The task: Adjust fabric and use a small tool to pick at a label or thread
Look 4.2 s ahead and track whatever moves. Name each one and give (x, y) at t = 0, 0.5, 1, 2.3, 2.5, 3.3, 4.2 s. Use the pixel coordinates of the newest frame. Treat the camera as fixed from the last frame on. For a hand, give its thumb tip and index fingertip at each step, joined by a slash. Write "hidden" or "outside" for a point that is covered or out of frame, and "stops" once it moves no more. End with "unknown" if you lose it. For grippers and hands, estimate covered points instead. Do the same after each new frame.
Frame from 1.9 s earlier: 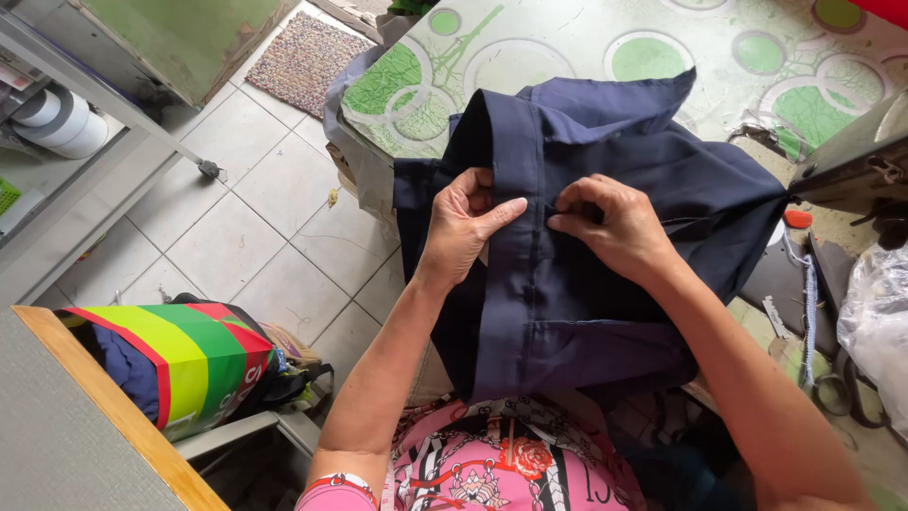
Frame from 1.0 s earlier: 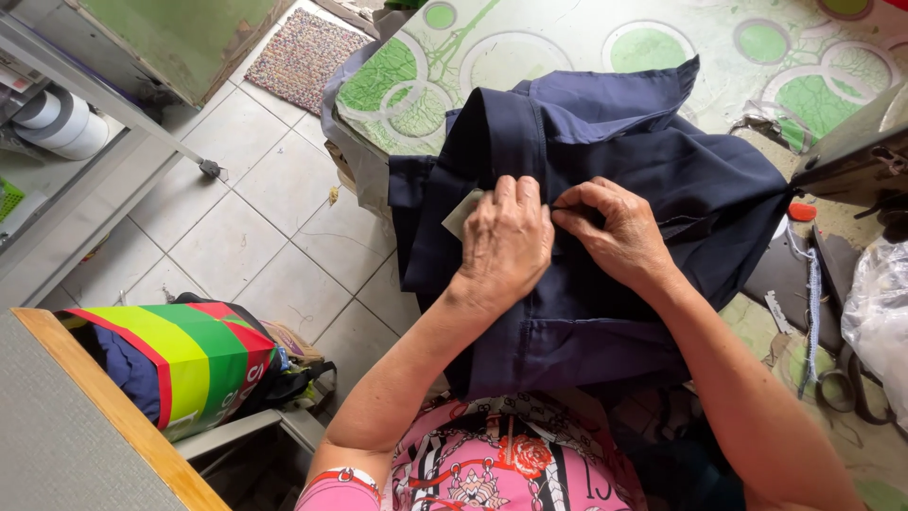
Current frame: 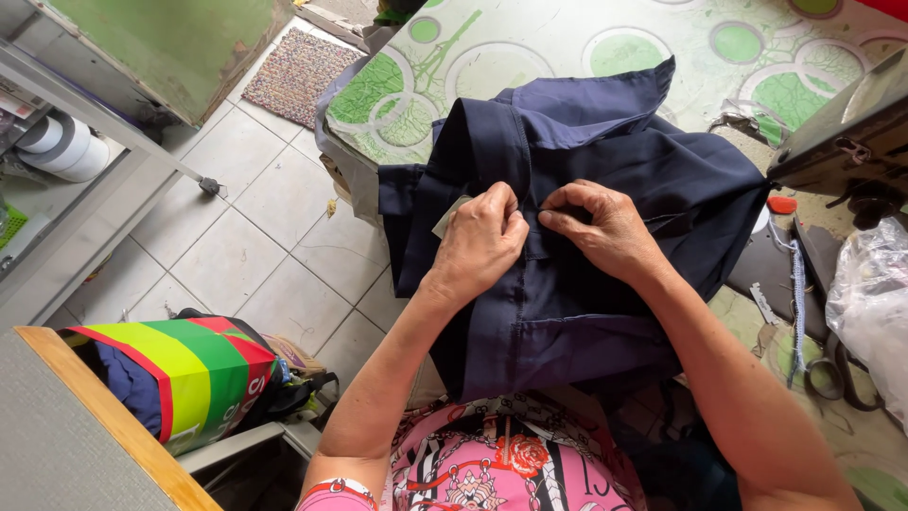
left hand: (519, 215)/(509, 216) (520, 207)/(511, 210) (517, 208)/(517, 219) (537, 212)/(529, 214) (536, 212)/(530, 215) (532, 211)/(523, 218) (529, 213)/(522, 216)
right hand: (541, 218)/(545, 214) (537, 216)/(539, 211) (534, 216)/(537, 213) (549, 210)/(553, 206) (547, 211)/(552, 206) (762, 261)/(767, 242) (777, 320)/(784, 321)

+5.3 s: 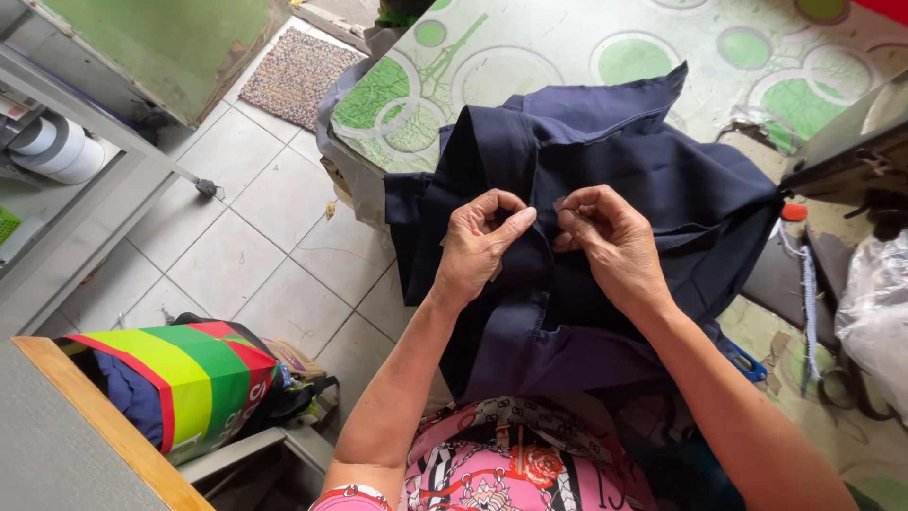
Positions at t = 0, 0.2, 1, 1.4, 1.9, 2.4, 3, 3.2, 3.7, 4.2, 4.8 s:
small razor blade: (559, 207) (550, 211) (549, 221) (549, 223) (550, 227) (551, 227) (551, 226) (550, 229) (550, 229) (550, 233) hidden
left hand: (532, 212)/(525, 215) (533, 211)/(526, 214) (544, 231)/(546, 198) (544, 235)/(545, 197) (545, 235)/(547, 196) (546, 235)/(546, 194) (548, 239)/(549, 194) (549, 240)/(549, 195) (552, 248)/(550, 192) (552, 252)/(553, 192) (536, 249)/(539, 218)
right hand: (561, 213)/(562, 208) (553, 218)/(558, 206) (551, 227)/(554, 216) (549, 228)/(555, 217) (553, 231)/(554, 221) (556, 230)/(557, 221) (554, 229)/(557, 220) (555, 232)/(558, 224) (555, 235)/(557, 224) (556, 239)/(557, 228) (550, 241)/(549, 229)

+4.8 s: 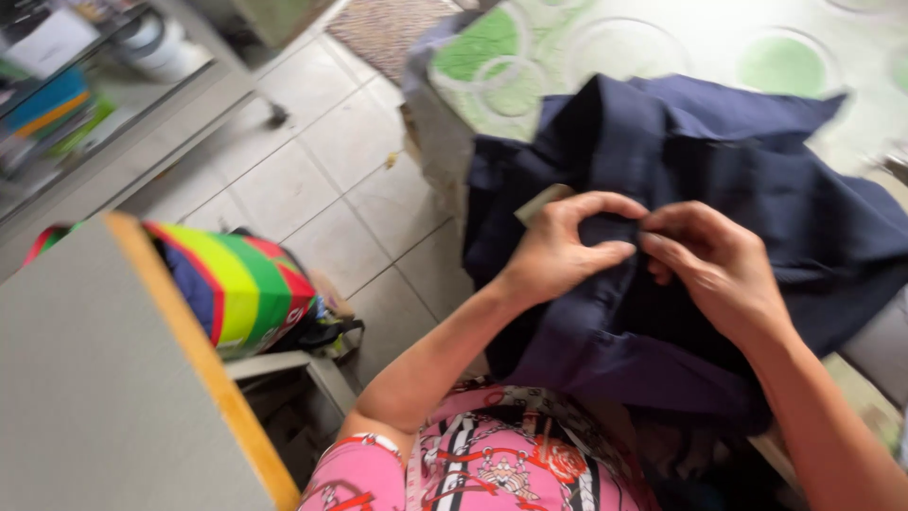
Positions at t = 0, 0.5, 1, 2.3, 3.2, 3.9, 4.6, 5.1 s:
navy blue trousers: (664, 244) (666, 247) (683, 246) (682, 240) (681, 261) (685, 255) (688, 250) (690, 247)
small razor blade: hidden hidden (641, 237) (644, 234) (666, 250) (677, 263) hidden hidden
right hand: (644, 242)/(645, 229) (643, 240)/(642, 232) (647, 248)/(648, 235) (652, 240)/(649, 233) (676, 251)/(672, 238) (704, 273)/(689, 275) (650, 237)/(664, 233) (661, 235)/(672, 232)

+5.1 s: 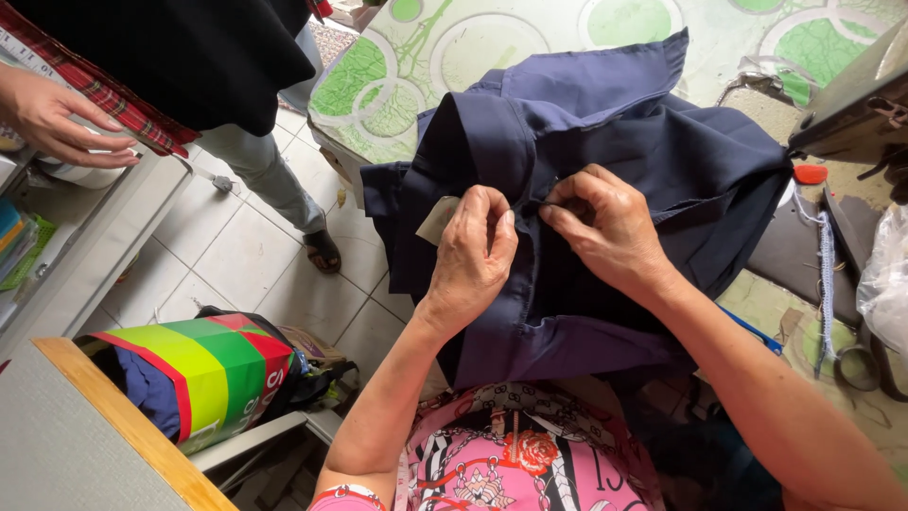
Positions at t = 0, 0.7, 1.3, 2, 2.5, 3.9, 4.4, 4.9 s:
left hand: (508, 217)/(507, 218) (518, 228)/(516, 222) (518, 247)/(517, 246) (524, 249)/(520, 246) (516, 231)/(508, 228) (511, 253)/(494, 205) (511, 236)/(529, 214) (514, 226)/(530, 214)
right hand: (546, 210)/(554, 205) (533, 219)/(549, 207) (546, 230)/(552, 212) (544, 226)/(551, 212) (585, 193)/(583, 161) (540, 243)/(538, 233) stops

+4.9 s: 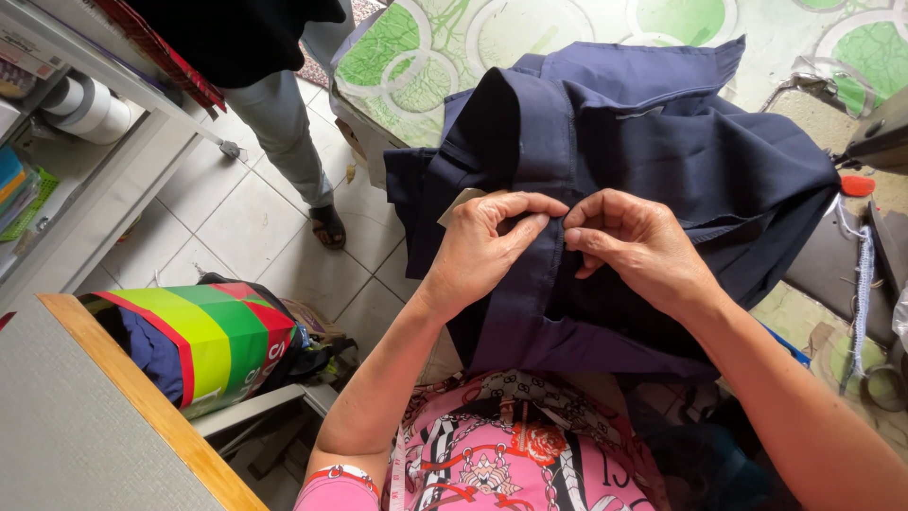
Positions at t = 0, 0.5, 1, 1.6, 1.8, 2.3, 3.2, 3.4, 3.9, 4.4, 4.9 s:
small razor blade: hidden (565, 238) (565, 240) (562, 246) (561, 250) (560, 251) (557, 260) (557, 257) (554, 264) (552, 270) (545, 271)
left hand: (549, 216)/(567, 205) (544, 213)/(562, 199) (542, 214)/(562, 197) (543, 217)/(561, 196) (539, 214)/(557, 193) (538, 214)/(555, 193) (536, 226)/(555, 214) (541, 227)/(560, 213) (539, 225)/(556, 210) (535, 223)/(553, 208) (528, 245)/(534, 205)
right hand: (566, 237)/(566, 225) (567, 241)/(567, 230) (567, 242)/(567, 233) (562, 250)/(563, 240) (565, 254)/(563, 243) (563, 255)/(563, 244) (560, 263)/(559, 251) (558, 261)/(557, 251) (560, 269)/(558, 258) (554, 277)/(555, 267) (548, 278)/(549, 268)

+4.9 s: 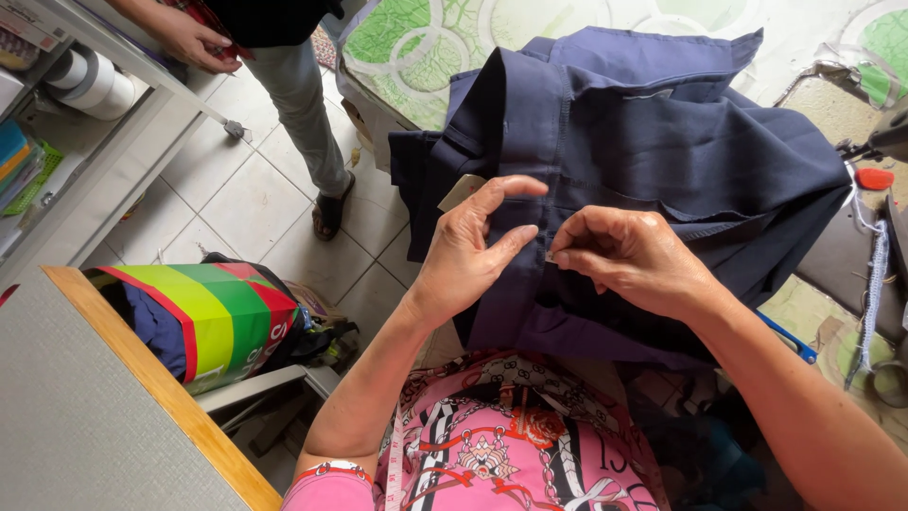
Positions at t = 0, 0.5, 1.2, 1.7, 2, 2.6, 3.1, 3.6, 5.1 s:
navy blue trousers: (604, 199) (605, 204) (605, 208) (606, 208) (607, 206) (606, 205) (604, 204) (603, 214) (570, 219)
small razor blade: (552, 257) (553, 257) (552, 264) (550, 265) (589, 207) (597, 177) (582, 191) hidden hidden
left hand: (536, 229)/(544, 188) (527, 254)/(548, 208) (531, 280)/(552, 200) (529, 270)/(544, 200) (544, 227)/(516, 201) (507, 185)/(511, 178) (520, 163)/(520, 173) (531, 162)/(526, 167) (496, 164)/(491, 162)
right hand: (555, 265)/(555, 254) (556, 265)/(556, 252) (555, 271)/(554, 256) (564, 272)/(562, 260) (604, 218)/(605, 214) (609, 186)/(612, 181) (601, 194)/(597, 181) (556, 211)/(553, 209) (715, 240)/(710, 233)

